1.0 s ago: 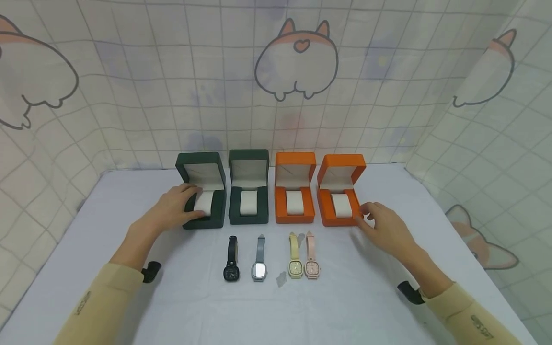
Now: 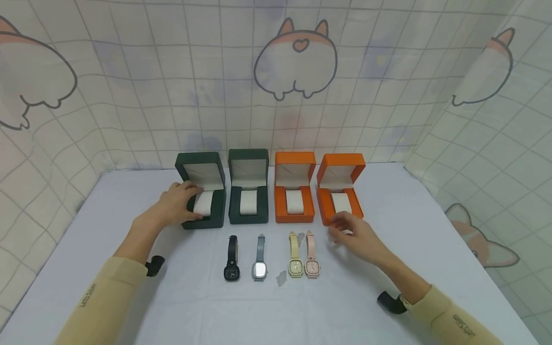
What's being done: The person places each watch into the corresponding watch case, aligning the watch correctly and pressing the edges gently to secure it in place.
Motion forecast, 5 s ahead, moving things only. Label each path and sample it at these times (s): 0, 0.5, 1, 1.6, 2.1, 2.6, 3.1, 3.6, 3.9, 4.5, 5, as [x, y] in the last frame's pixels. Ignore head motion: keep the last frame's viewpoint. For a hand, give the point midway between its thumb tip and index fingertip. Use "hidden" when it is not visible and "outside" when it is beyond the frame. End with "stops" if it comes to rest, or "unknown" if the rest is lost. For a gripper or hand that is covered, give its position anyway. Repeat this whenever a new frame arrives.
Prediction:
pink wristwatch: [312, 265] [312, 265] [312, 265] [312, 265] [312, 264] [312, 263] [314, 259] [318, 252] [317, 249] [310, 238] [302, 234]
white watch cushion: [203, 203] [203, 203] [203, 204] [203, 202] [202, 199] [204, 197] [207, 197] [221, 204] [228, 207] [248, 217] [262, 227]
left hand: [205, 202] [206, 203] [205, 204] [206, 202] [205, 199] [207, 196] [210, 194] [221, 200] [229, 202] [247, 212] [260, 222]
right hand: [325, 225] [321, 232] [313, 243] [308, 252] [309, 258] [308, 256] [310, 249] [314, 241] [313, 237] [308, 228] [300, 224]

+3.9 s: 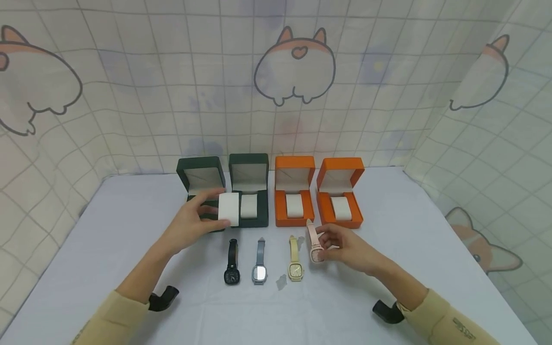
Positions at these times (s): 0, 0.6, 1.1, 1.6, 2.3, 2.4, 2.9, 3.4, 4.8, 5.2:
pink wristwatch: [317, 252] [310, 241] [302, 237] [298, 237] [296, 240] [295, 241] [294, 241] [294, 242] [288, 243] [286, 242]
white watch cushion: [229, 210] [248, 220] [262, 230] [268, 233] [275, 235] stops
left hand: [229, 206] [248, 215] [260, 225] [268, 228] [275, 228] stops
right hand: [313, 241] [307, 231] [299, 227] [295, 226] [293, 227] [292, 229] [290, 230] [290, 229] [287, 232] [288, 239]

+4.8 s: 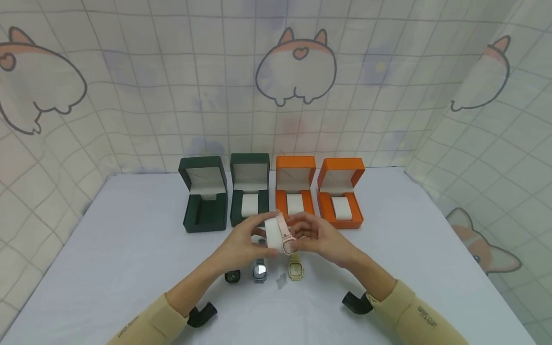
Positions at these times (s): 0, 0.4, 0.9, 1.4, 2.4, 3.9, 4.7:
pink wristwatch: [288, 242] [286, 241] [285, 234] [286, 229] [288, 223] [291, 215] [291, 212]
white watch cushion: [276, 235] [274, 234] [272, 229] [272, 224] [275, 218] [278, 215] [280, 214]
left hand: [278, 230] [276, 228] [273, 224] [273, 220] [272, 214] [274, 209] [275, 207]
right hand: [287, 231] [288, 238] [285, 235] [284, 231] [287, 224] [288, 216] [288, 214]

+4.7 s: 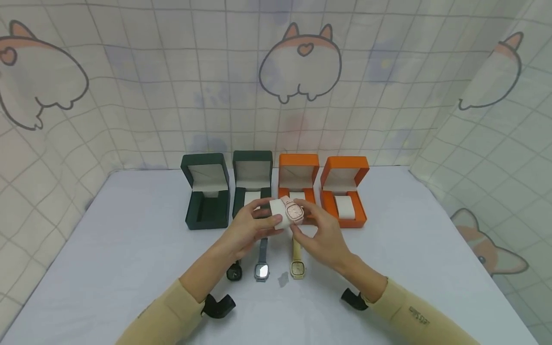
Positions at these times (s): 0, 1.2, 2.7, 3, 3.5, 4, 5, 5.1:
pink wristwatch: [294, 211] [293, 211] [290, 225] [288, 227] [288, 224] [288, 223] stops

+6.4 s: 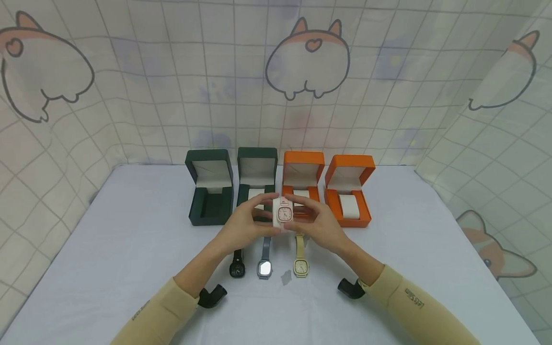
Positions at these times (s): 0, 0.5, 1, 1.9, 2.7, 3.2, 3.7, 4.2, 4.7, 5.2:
pink wristwatch: [285, 213] [282, 213] [270, 214] [230, 205] [210, 202] stops
white watch cushion: [282, 214] [280, 214] [268, 215] [232, 207] [212, 204] stops
left hand: [279, 212] [277, 211] [267, 213] [230, 203] [212, 201] [209, 196] [211, 197] [210, 198] [204, 192] [190, 159]
right hand: [285, 209] [285, 211] [290, 214] [289, 222] [286, 224] [288, 225] [287, 225] [284, 224] [269, 207] [250, 183]

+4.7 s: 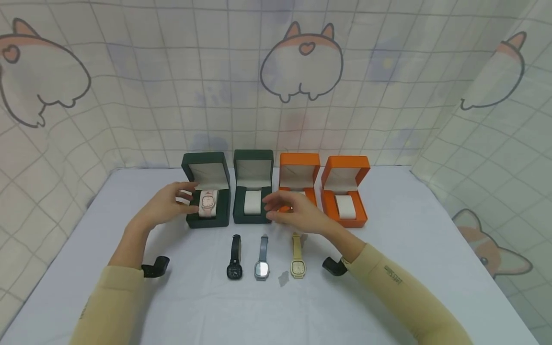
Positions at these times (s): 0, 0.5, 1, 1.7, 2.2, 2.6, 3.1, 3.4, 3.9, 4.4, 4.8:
left hand: [201, 195] [187, 162] [194, 152] [200, 156] [201, 158] [200, 161] [199, 164] [199, 166] [199, 172] stops
right hand: [266, 208] [246, 184] [226, 166] [212, 157] [210, 158] [213, 160] [212, 164] [213, 167] [212, 172] stops

